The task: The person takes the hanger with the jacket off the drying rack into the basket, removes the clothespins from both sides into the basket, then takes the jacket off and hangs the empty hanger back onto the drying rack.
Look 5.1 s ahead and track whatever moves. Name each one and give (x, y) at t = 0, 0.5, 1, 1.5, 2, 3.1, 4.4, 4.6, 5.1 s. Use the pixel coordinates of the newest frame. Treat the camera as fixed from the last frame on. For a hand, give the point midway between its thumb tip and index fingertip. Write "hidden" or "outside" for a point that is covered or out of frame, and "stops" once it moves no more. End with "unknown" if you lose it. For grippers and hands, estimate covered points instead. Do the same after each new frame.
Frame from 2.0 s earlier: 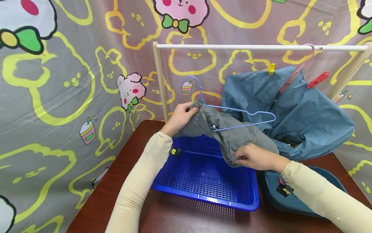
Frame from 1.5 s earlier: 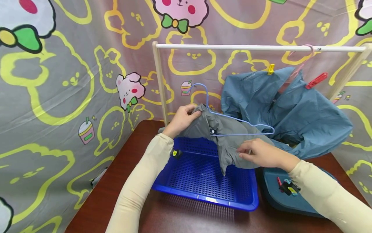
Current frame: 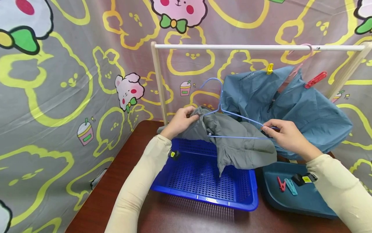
gray jacket: (227, 139) (227, 140) (225, 140) (224, 140) (221, 139) (218, 141) (214, 143) stops
light blue wire hanger: (222, 123) (229, 121) (233, 121) (239, 120) (243, 115) (236, 108) (233, 108) (233, 108) (230, 104)
left hand: (199, 116) (195, 119) (190, 121) (183, 123) (181, 127) (207, 165) (161, 104) (157, 97) (158, 93)
right hand: (263, 129) (270, 127) (276, 127) (283, 128) (288, 126) (277, 120) (274, 119) (273, 118) (271, 114)

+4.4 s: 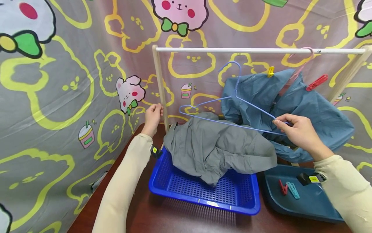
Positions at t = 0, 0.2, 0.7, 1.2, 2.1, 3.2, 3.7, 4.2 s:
light blue wire hanger: (234, 111) (234, 110) (231, 107) (225, 100) (210, 87) (196, 90) (194, 91) (193, 92)
left hand: (162, 106) (158, 99) (159, 95) (162, 96) (162, 96) (162, 96) (162, 97) (163, 101)
right hand: (276, 122) (275, 121) (273, 117) (264, 109) (247, 97) (227, 102) (223, 108) (228, 118)

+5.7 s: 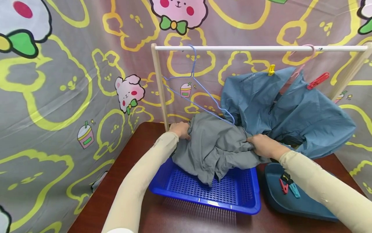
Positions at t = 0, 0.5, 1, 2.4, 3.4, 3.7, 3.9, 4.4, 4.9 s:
gray jacket: (215, 146) (210, 148) (211, 152) (211, 154) (213, 155) (212, 155) (212, 156) (213, 157) (207, 158)
left hand: (189, 137) (187, 137) (188, 136) (196, 138) (196, 132) (194, 128) (194, 139) (195, 162) (189, 135)
right hand: (250, 148) (238, 147) (237, 173) (238, 175) (245, 156) (244, 156) (244, 157) (244, 157) (233, 138)

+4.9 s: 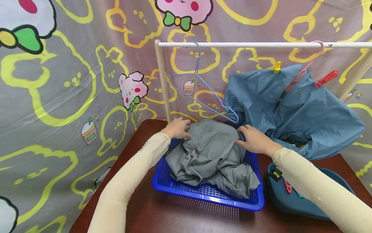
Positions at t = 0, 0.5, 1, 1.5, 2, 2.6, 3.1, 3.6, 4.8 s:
left hand: (191, 133) (185, 132) (184, 133) (183, 133) (190, 125) (195, 163) (199, 132) (199, 130) (194, 133)
right hand: (236, 137) (224, 132) (224, 134) (222, 153) (227, 167) (230, 174) (229, 136) (223, 129) (224, 162)

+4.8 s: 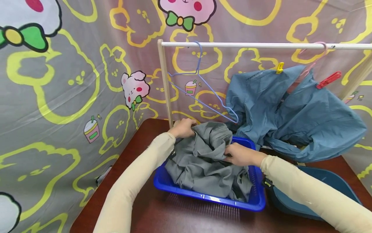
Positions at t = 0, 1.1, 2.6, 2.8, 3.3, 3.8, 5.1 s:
gray jacket: (208, 161) (211, 160) (212, 171) (211, 173) (210, 174) stops
left hand: (195, 132) (203, 128) (206, 159) (204, 162) (204, 166) (204, 167) (196, 174)
right hand: (225, 162) (227, 142) (211, 147) (210, 159) (212, 170) stops

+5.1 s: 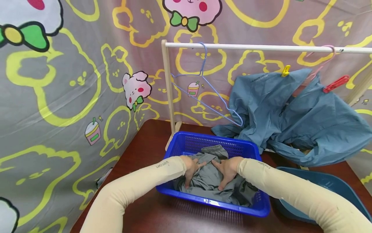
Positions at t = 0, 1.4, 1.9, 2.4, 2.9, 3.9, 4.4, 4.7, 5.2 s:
blue jacket pinned on a pink hanger: (298, 115) (298, 115) (298, 115) (298, 115) (297, 115) (287, 114) (285, 111) (286, 109) (283, 114)
left hand: (198, 177) (189, 115) (169, 101) (168, 95) (170, 98) stops
right hand: (215, 175) (252, 147) (307, 121) (351, 99) (347, 119) (336, 117) (337, 112) (341, 110) (337, 115)

